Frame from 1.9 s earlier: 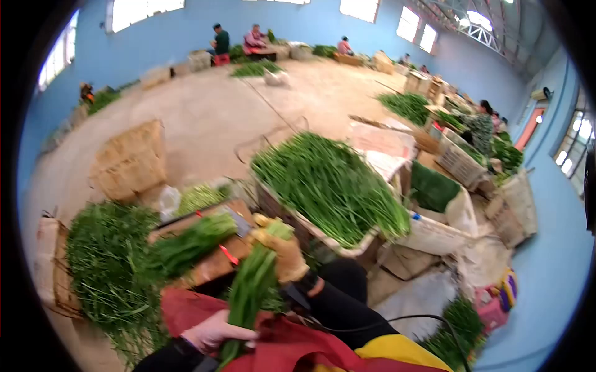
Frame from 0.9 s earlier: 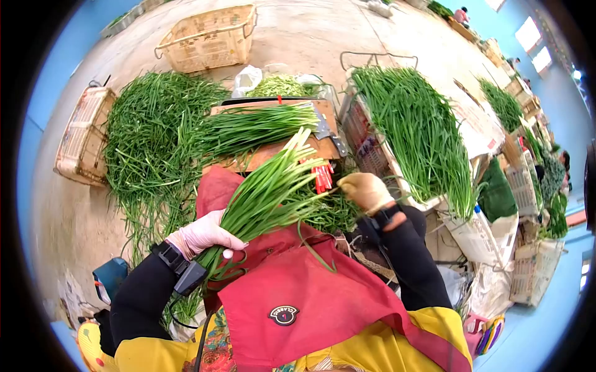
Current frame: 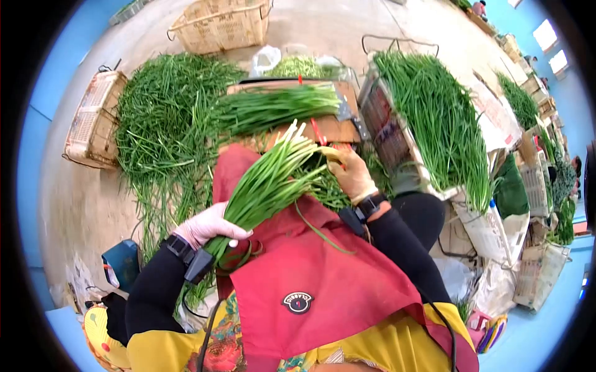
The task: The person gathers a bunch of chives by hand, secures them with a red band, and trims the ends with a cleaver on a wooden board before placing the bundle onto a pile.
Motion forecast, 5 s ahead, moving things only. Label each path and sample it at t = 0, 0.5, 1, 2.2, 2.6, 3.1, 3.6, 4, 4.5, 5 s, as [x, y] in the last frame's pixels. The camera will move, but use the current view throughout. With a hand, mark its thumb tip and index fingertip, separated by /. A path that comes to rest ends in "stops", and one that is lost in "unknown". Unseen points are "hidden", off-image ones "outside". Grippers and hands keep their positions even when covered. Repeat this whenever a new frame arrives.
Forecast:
bunch of green chives: [264, 188] [256, 179] [258, 171] [293, 209] [293, 209] [282, 225] [405, 149] [400, 128] [327, 90] [287, 91]
left hand: [247, 233]/[254, 214] [244, 231]/[248, 215] [240, 225]/[246, 207] [308, 173]/[296, 176] [307, 158]/[301, 158] [368, 189]/[367, 145] [262, 171]/[273, 142] [391, 147]/[379, 48] [337, 90]/[350, 65] [300, 95]/[304, 72]
right hand: [330, 160]/[325, 148] [328, 161]/[333, 145] [348, 169]/[339, 165] [335, 161]/[321, 136] [328, 158]/[318, 144] [330, 154]/[324, 147] [495, 143]/[497, 136] [486, 114]/[489, 107] [453, 78]/[452, 66] [399, 91]/[399, 86]

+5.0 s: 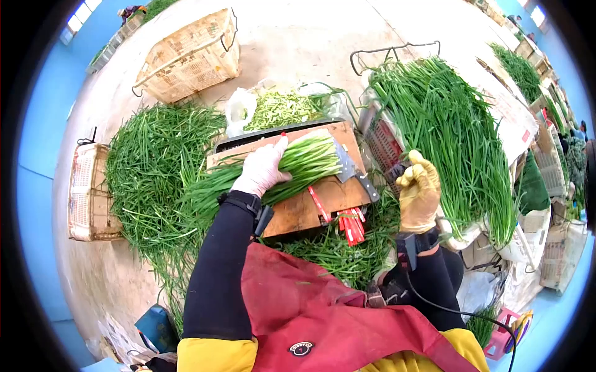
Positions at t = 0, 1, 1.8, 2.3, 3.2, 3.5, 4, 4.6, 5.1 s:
bunch of green chives: [270, 173] [262, 172] [257, 171] [256, 173] hidden hidden hidden hidden hidden
left hand: [287, 176]/[285, 140] [298, 192]/[301, 150] [301, 188]/[297, 143] [300, 188]/[298, 143] [303, 192]/[309, 140] [307, 190]/[313, 135] [309, 204]/[310, 149] [318, 195]/[315, 148] [333, 192]/[326, 147]
right hand: [417, 164]/[416, 154] [300, 167]/[293, 148] [301, 141]/[302, 137] [311, 121]/[309, 123] [490, 238]/[494, 225] [475, 236]/[475, 226] [468, 220]/[467, 210] [469, 200]/[470, 201] [477, 221]/[477, 219]

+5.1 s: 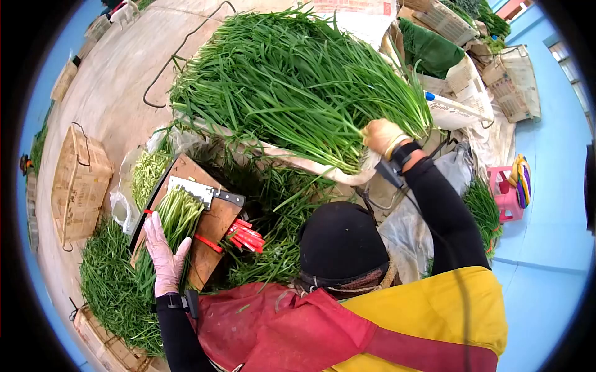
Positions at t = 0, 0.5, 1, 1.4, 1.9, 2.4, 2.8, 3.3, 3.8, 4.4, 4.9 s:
bunch of green chives: hidden hidden hidden hidden [316, 112] [316, 106] [303, 127] [341, 78] [325, 101] [301, 96] [303, 96]
right hand: [366, 137]/[367, 133] [349, 148]/[355, 117] [354, 139]/[356, 123] [347, 146]/[350, 131] [349, 138]/[356, 129] [354, 142]/[355, 127] [329, 167]/[342, 142] [370, 119]/[364, 110] [351, 134]/[357, 120] [349, 129]/[345, 106] [358, 118]/[356, 112]

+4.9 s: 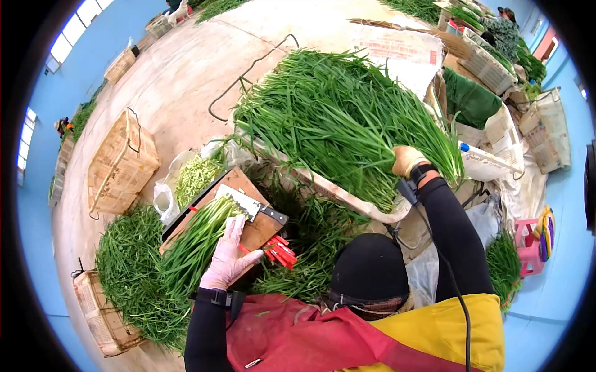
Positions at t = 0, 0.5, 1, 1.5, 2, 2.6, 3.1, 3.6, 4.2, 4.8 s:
bunch of green chives: [354, 138] [396, 112] [351, 166] [369, 145] [357, 150] [199, 283] [193, 312] [205, 325] [208, 330] outside
left hand: [261, 252]/[240, 215] [275, 251]/[260, 217] [353, 202]/[352, 212] [336, 228]/[335, 228] [325, 257]/[326, 217] [165, 304]/[183, 248] [142, 330]/[143, 281] [157, 328]/[161, 320] [224, 334]/[217, 317] unknown
right hand: [398, 163]/[397, 157] [416, 148]/[418, 137] [356, 199]/[353, 195] [386, 191]/[377, 173] [385, 224]/[376, 195] [309, 324]/[298, 309] [296, 334]/[288, 326] [294, 330]/[284, 326] [334, 313]/[312, 278] [269, 325]/[266, 316]

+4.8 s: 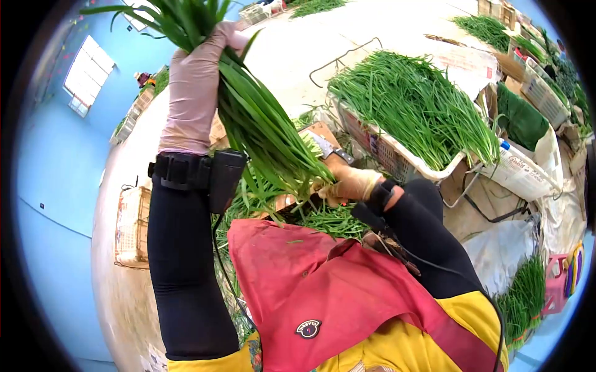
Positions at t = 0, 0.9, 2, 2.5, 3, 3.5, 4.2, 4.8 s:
bunch of green chives: [247, 107] [207, 104] [210, 108] [209, 110] [198, 110] [204, 114] [214, 133] [212, 135]
left hand: [230, 23]/[236, 35] [157, 37]/[175, 45] [129, 53]/[154, 50] [127, 56]/[155, 52] [117, 68]/[142, 61] [125, 70]/[151, 65] [130, 88]/[157, 78] [128, 91]/[149, 85]
right hand: [321, 195]/[321, 192] [317, 174]/[320, 172] [307, 158]/[291, 145] [319, 155]/[287, 142] [323, 207]/[317, 198] [306, 169]/[298, 179] [303, 154]/[289, 138] [295, 161]/[289, 160]

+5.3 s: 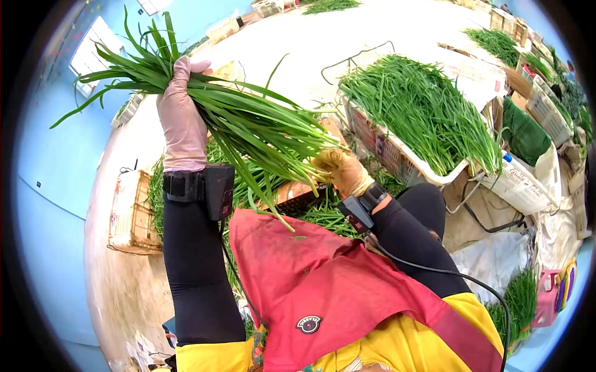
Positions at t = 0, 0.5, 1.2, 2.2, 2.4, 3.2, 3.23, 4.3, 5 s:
bunch of green chives: [237, 116] [234, 110] [222, 112] [228, 117] [221, 119] [211, 133] [210, 134] [292, 241] [303, 227]
left hand: [180, 56]/[203, 61] [151, 63]/[175, 58] [145, 77]/[167, 68] [152, 83]/[175, 77] [148, 88]/[169, 81] [138, 99]/[158, 92] [137, 99]/[157, 92] [249, 303]/[266, 287] [296, 224]/[315, 222]
right hand: [324, 150]/[315, 151] [316, 187]/[309, 157] [345, 223]/[332, 211] [280, 235]/[265, 237] [304, 228]/[296, 229] [345, 169]/[341, 172] [347, 175]/[343, 178] [312, 194]/[297, 193] [334, 179]/[328, 164]

